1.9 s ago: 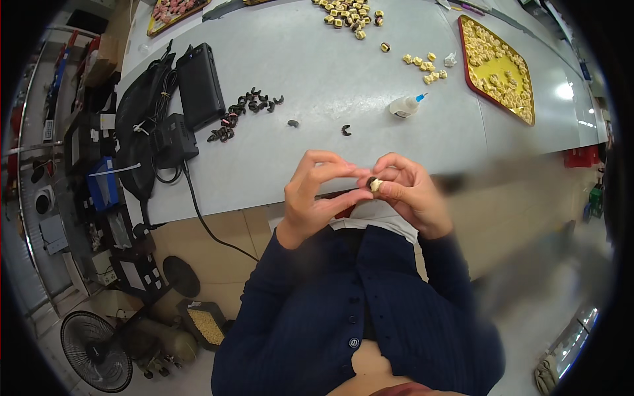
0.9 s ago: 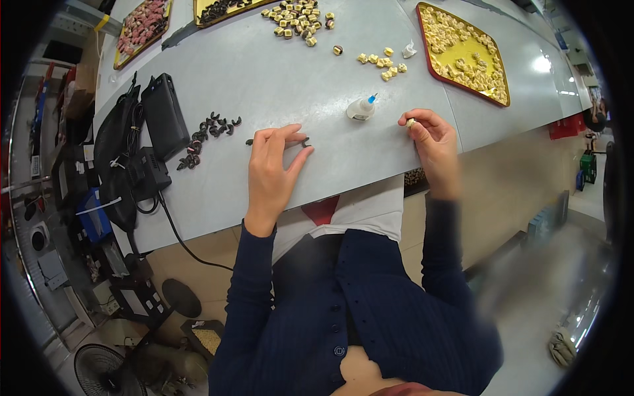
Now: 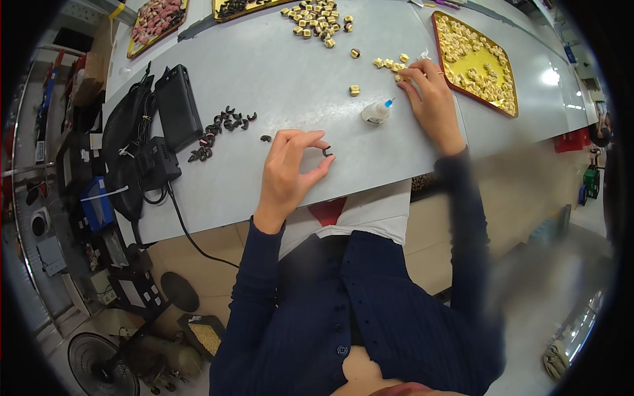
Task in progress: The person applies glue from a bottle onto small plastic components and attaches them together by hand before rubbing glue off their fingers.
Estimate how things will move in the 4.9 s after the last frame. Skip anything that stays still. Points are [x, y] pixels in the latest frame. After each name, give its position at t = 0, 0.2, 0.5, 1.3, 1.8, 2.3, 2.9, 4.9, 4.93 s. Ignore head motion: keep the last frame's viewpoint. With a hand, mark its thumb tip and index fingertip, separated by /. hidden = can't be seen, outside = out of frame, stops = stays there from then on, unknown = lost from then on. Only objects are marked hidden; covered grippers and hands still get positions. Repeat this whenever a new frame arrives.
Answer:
dark C-shaped plastic clip: [327, 151] [327, 156] [332, 162] [336, 171] hidden hidden hidden hidden hidden
cream plastic cube: [399, 77] [412, 80] [364, 166] [341, 171] [445, 143] [405, 79] [330, 55] stops
left hand: [324, 158]/[321, 133] [325, 160]/[316, 135] [333, 169]/[317, 139] [337, 178]/[319, 147] [262, 151]/[251, 144] [278, 152]/[275, 143] [282, 151]/[280, 143] [373, 183]/[366, 179] [373, 182]/[365, 178]
right hand: [406, 84]/[405, 72] [413, 90]/[414, 83] [369, 168]/[368, 151] [347, 171]/[337, 159] [442, 146]/[433, 133] [420, 86]/[418, 70] [368, 75]/[358, 65] [440, 314]/[536, 206] [440, 313]/[536, 208]

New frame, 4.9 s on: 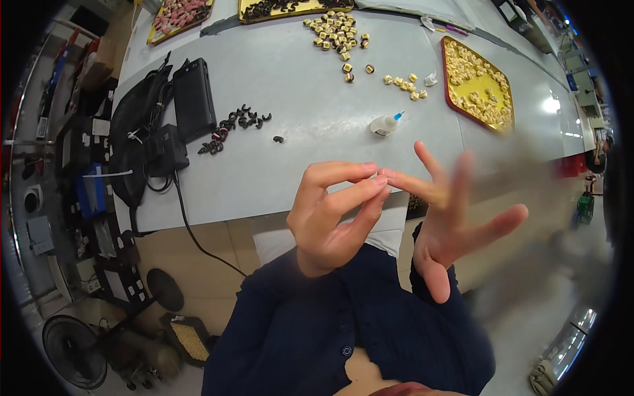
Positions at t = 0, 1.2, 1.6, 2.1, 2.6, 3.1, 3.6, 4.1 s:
left hand: [382, 183]/[378, 176] [372, 188]/[369, 188] [370, 184]/[373, 183] [329, 171]/[329, 169] [326, 160]/[328, 153] [335, 149]/[334, 144] stops
right hand: [440, 309]/[528, 208] [418, 311]/[518, 203] [415, 311]/[516, 206] [377, 297]/[449, 175] [349, 269]/[386, 136] [325, 242]/[355, 130] [313, 233]/[339, 133] [312, 234]/[343, 130]

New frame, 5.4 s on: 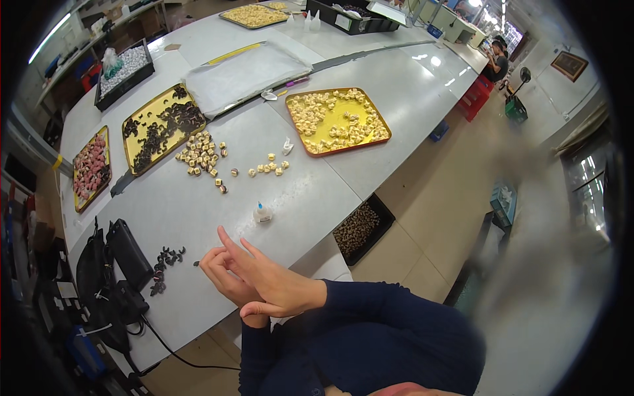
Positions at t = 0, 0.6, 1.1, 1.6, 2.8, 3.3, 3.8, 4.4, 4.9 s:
left hand: [235, 252]/[232, 257] [239, 253]/[236, 255] [237, 254]/[235, 252] [239, 255]/[237, 254] [248, 254]/[238, 257] [247, 253]/[238, 255] [248, 253]/[239, 255] [248, 251]/[240, 252] [215, 268]/[210, 268]

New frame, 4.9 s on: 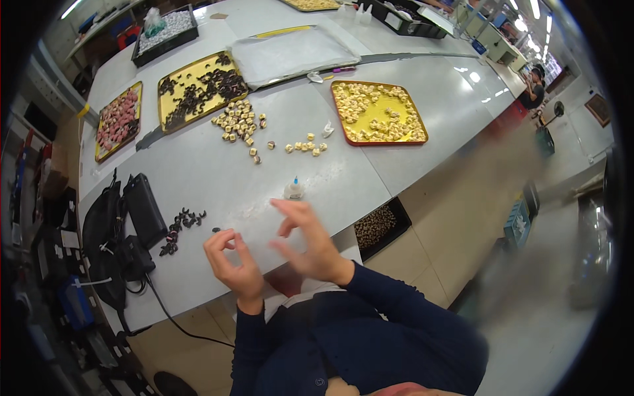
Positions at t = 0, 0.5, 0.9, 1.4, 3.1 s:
left hand: [235, 236]/[231, 235] [188, 264]/[185, 263] [200, 263]/[202, 237] [193, 267]/[236, 227] [229, 305]/[276, 244]
right hand: [277, 248]/[279, 200] [312, 213]/[333, 172] [339, 188]/[278, 188] [334, 198]/[267, 205] [273, 266]/[277, 262]

